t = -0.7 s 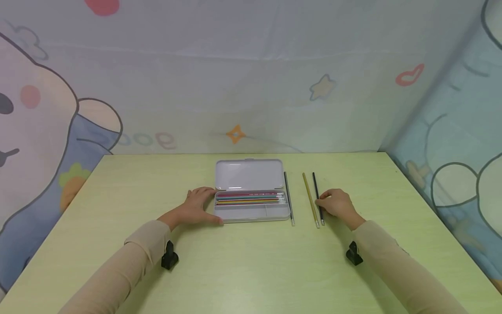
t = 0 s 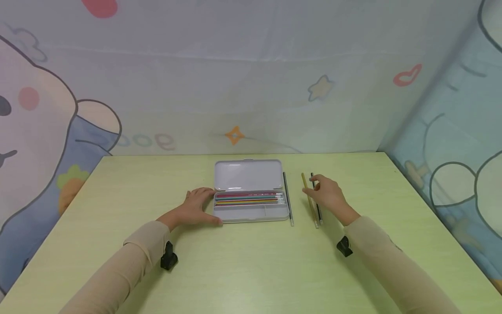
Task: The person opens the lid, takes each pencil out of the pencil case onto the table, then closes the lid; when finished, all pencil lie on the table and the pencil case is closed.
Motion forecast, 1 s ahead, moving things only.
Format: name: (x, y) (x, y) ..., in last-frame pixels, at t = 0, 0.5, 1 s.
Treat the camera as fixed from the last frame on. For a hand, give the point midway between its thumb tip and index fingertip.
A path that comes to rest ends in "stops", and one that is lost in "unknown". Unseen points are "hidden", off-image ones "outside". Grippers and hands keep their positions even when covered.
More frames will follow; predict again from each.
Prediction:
right hand: (302, 183) (267, 186) (251, 197)

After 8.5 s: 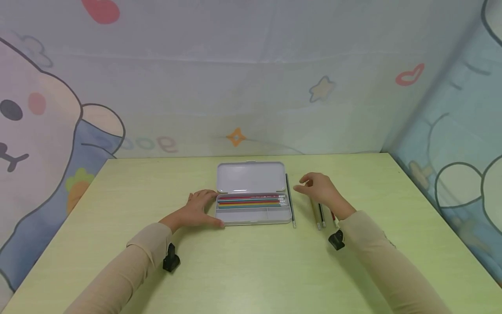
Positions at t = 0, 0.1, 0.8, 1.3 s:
right hand: (294, 183) (288, 184) (261, 197) (256, 203)

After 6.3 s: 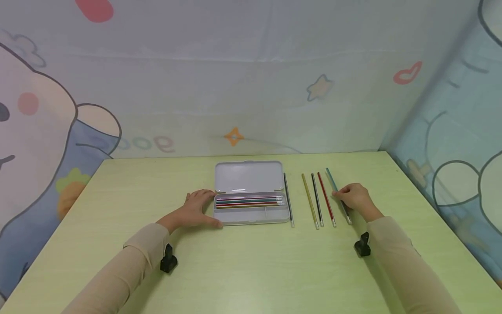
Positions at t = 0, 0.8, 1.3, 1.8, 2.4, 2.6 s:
right hand: (329, 193) (328, 197) (327, 197) (322, 185) (286, 180) (277, 182)

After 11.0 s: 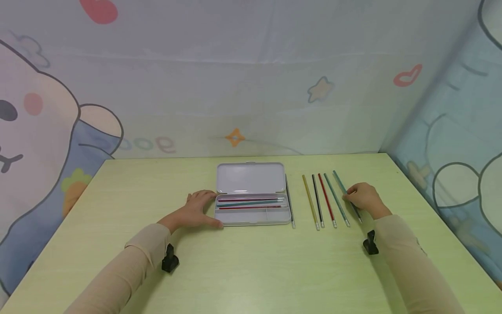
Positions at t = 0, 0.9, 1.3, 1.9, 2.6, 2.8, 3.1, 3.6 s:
right hand: (339, 193) (338, 195) (338, 191) (317, 173) (275, 181) (267, 187) (260, 194) (255, 201)

